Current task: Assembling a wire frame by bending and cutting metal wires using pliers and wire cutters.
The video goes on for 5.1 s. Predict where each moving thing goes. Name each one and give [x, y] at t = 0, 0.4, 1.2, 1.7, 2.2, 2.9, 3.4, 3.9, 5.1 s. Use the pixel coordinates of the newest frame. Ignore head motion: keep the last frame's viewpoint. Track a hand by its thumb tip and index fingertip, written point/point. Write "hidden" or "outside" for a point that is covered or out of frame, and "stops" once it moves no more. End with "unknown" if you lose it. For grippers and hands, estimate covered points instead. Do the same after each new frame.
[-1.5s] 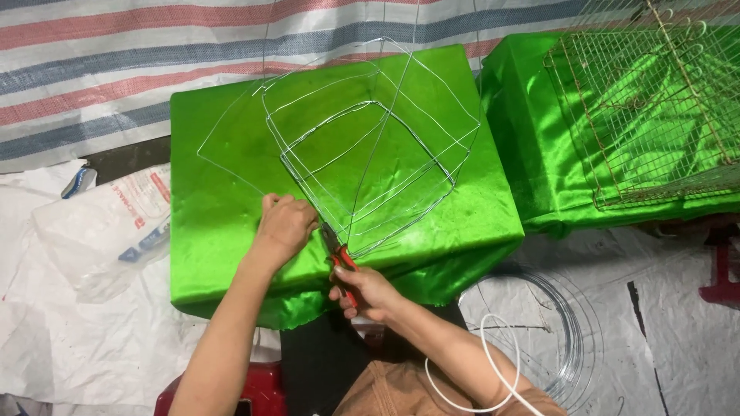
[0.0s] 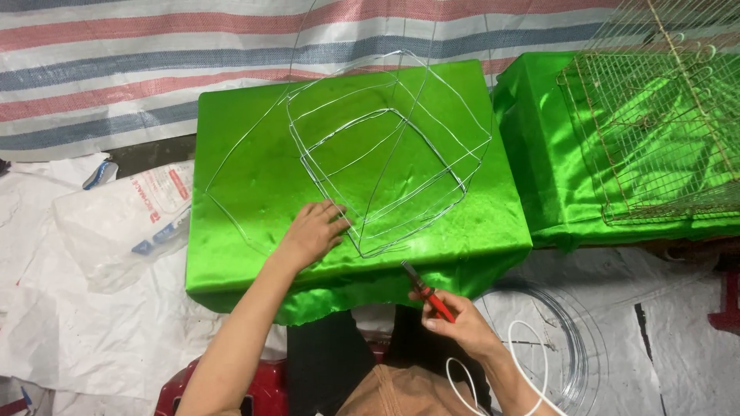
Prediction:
silver wire cage frame: [385, 156] [400, 153] [411, 173] [412, 175] [418, 177] [417, 179] [425, 181] [419, 181] [415, 181]
red-handled pliers: [430, 296] [461, 299] [468, 292] [468, 290] [469, 292] [473, 297] [472, 300] [459, 318] [451, 314]
left hand: [340, 240]/[349, 222] [380, 240]/[374, 229] [427, 265]/[435, 253] [430, 266]/[438, 253] [420, 278]/[428, 279] [435, 269]/[431, 269] [439, 269]/[435, 271] [434, 273]/[431, 271] [435, 277]/[429, 277]
right hand: [425, 325]/[425, 312] [452, 328]/[450, 313] [485, 307]/[479, 296] [492, 303]/[481, 295] [492, 308]/[484, 302] [495, 310]/[492, 313] [476, 331]/[493, 331] [454, 363]/[446, 317] [458, 366]/[434, 328]

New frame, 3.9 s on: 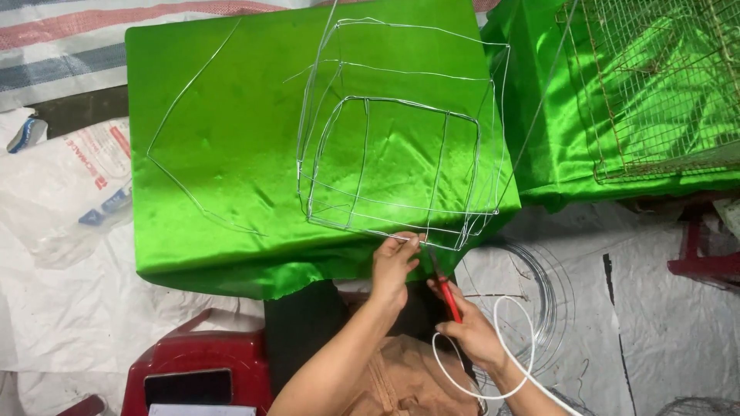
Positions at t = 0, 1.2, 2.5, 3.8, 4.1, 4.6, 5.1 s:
silver wire cage frame: [401, 139] [398, 139] [408, 144] [379, 144] [357, 134] [328, 131] [329, 135]
red-handled pliers: [444, 285] [436, 282] [442, 287] [443, 300] [484, 299] [466, 152] [463, 160]
left hand: [418, 240]/[415, 238] [419, 244]/[412, 244] [426, 247]/[414, 249] [401, 243]/[398, 236] [380, 231]/[372, 226] [329, 245]/[312, 226] [235, 236]/[209, 215]
right hand: [438, 330]/[429, 284] [442, 334]/[418, 296] [442, 322]/[427, 317] [442, 341]/[422, 318] [478, 328]/[464, 286] [449, 178]/[463, 174] [404, 232]/[400, 213]

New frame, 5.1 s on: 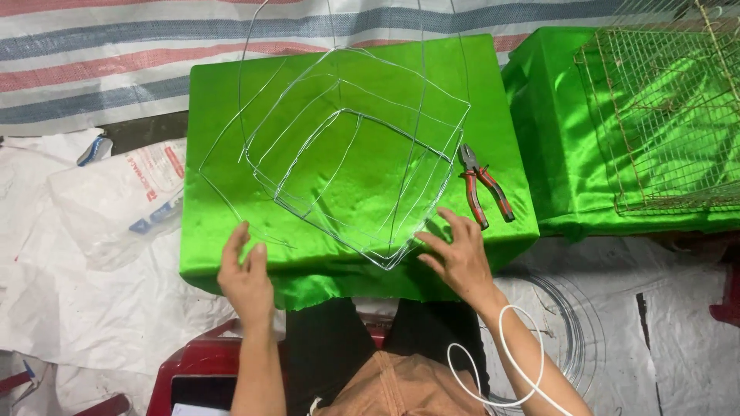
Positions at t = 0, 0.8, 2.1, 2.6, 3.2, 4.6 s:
silver wire cage frame: [356, 159] [346, 141] stops
single length of silver wire: [200, 171] [207, 160] [234, 352] [302, 325] [364, 300] [430, 337]
left hand: [267, 245]/[247, 225] [228, 149]/[217, 123] outside [98, 337]/[163, 337] [201, 268]/[232, 285] [304, 289]/[321, 288]
right hand: [422, 252]/[419, 233] [340, 243]/[349, 238] [269, 334]/[261, 331] [332, 321]/[325, 313] [394, 310]/[384, 307] [334, 314]/[334, 329]

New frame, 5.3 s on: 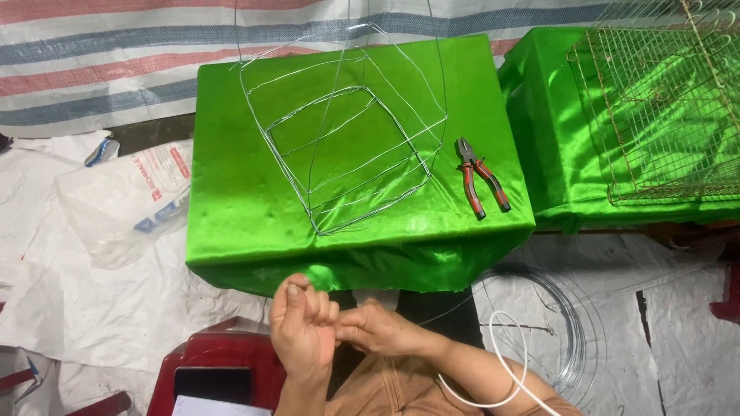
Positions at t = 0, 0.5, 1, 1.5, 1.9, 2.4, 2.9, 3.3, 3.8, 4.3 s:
silver wire cage frame: [345, 129] [345, 129] [345, 129] [345, 129] [345, 129] [345, 129] [344, 131] [341, 127] [342, 63] [321, 8]
single length of silver wire: [434, 319] [405, 293] [330, 308] [335, 318] [296, 328] [299, 334] [518, 206] [558, 130] [524, 123] [315, 45]
left hand: [291, 288]/[307, 284] [241, 272]/[249, 270] [125, 318]/[130, 318] [159, 299]/[156, 302] [32, 372]/[30, 367] [38, 307]/[32, 311] [342, 248]/[349, 231] [338, 222]/[345, 214] [308, 143]/[325, 118] [287, 70]/[260, 16]
right hand: [331, 334]/[355, 342] [347, 300]/[339, 309] [363, 315]/[362, 312] [371, 312]/[360, 315] [434, 292]/[418, 296] [416, 340]/[424, 343] [499, 254]/[486, 248] [518, 248]/[558, 217] [507, 147]/[477, 155] [304, 64]/[297, 53]

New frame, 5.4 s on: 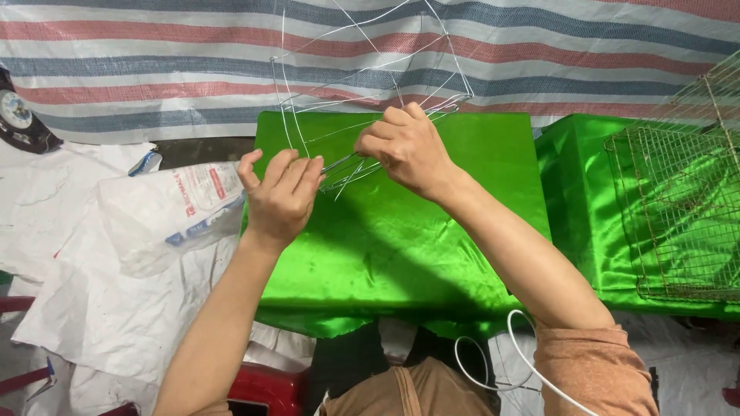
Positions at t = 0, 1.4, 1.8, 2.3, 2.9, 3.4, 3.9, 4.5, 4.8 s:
silver wire cage frame: [364, 98] [373, 134] [378, 139] [390, 183] [395, 186] [391, 192] [392, 189] stops
red-handled pliers: [520, 268] [520, 268] [520, 268] [511, 241] [498, 309] [454, 326] [459, 331] [457, 332] [454, 334]
single length of silver wire: [370, 150] [429, 193] [443, 174] [473, 202] [489, 192] stops
left hand: [322, 172]/[321, 163] [355, 224]/[365, 221] [360, 227]/[367, 230] [404, 285]/[408, 285] [409, 291]/[420, 285] [415, 293]/[425, 287] [420, 301]/[432, 293] [419, 296]/[434, 286] [420, 295]/[434, 286]
right hand: [353, 150]/[369, 151] [416, 188]/[405, 181] [404, 262]/[391, 255] [496, 264]/[511, 260] [481, 347]/[476, 332] [441, 370]/[421, 344] [453, 385]/[441, 368] [453, 384]/[443, 371] [453, 386]/[449, 378]

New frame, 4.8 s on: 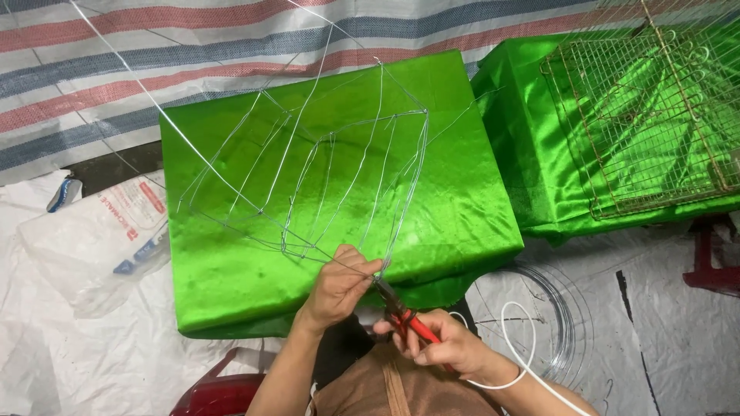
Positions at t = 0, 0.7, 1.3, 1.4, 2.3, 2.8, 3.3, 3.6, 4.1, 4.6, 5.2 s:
silver wire cage frame: [314, 168] [336, 183] [330, 171] [330, 174] [317, 181] [322, 183] [330, 177] [325, 173] [313, 167] [308, 166] [315, 157]
red-handled pliers: [406, 318] [489, 263] [419, 318] [413, 318] [427, 214] stops
single length of silver wire: [425, 148] [430, 141] [440, 140] [439, 142] [420, 156] stops
left hand: [373, 278]/[386, 265] [393, 299]/[402, 282] [375, 286]/[378, 288] [375, 287]/[379, 288] [359, 300]/[360, 302] [375, 301]/[374, 302] [373, 305]/[373, 301] [362, 296]/[360, 287] [334, 286]/[329, 279] [329, 278]/[322, 274] [317, 294]/[309, 288]
right hand: [422, 362]/[417, 355] [480, 310]/[479, 304] [426, 364]/[410, 352] [424, 364]/[405, 352] [409, 252]/[414, 235] [376, 292]/[396, 282] [378, 301]/[399, 290] [363, 289]/[391, 282] [339, 268]/[349, 276] [347, 254]/[355, 264] [333, 248]/[350, 262]

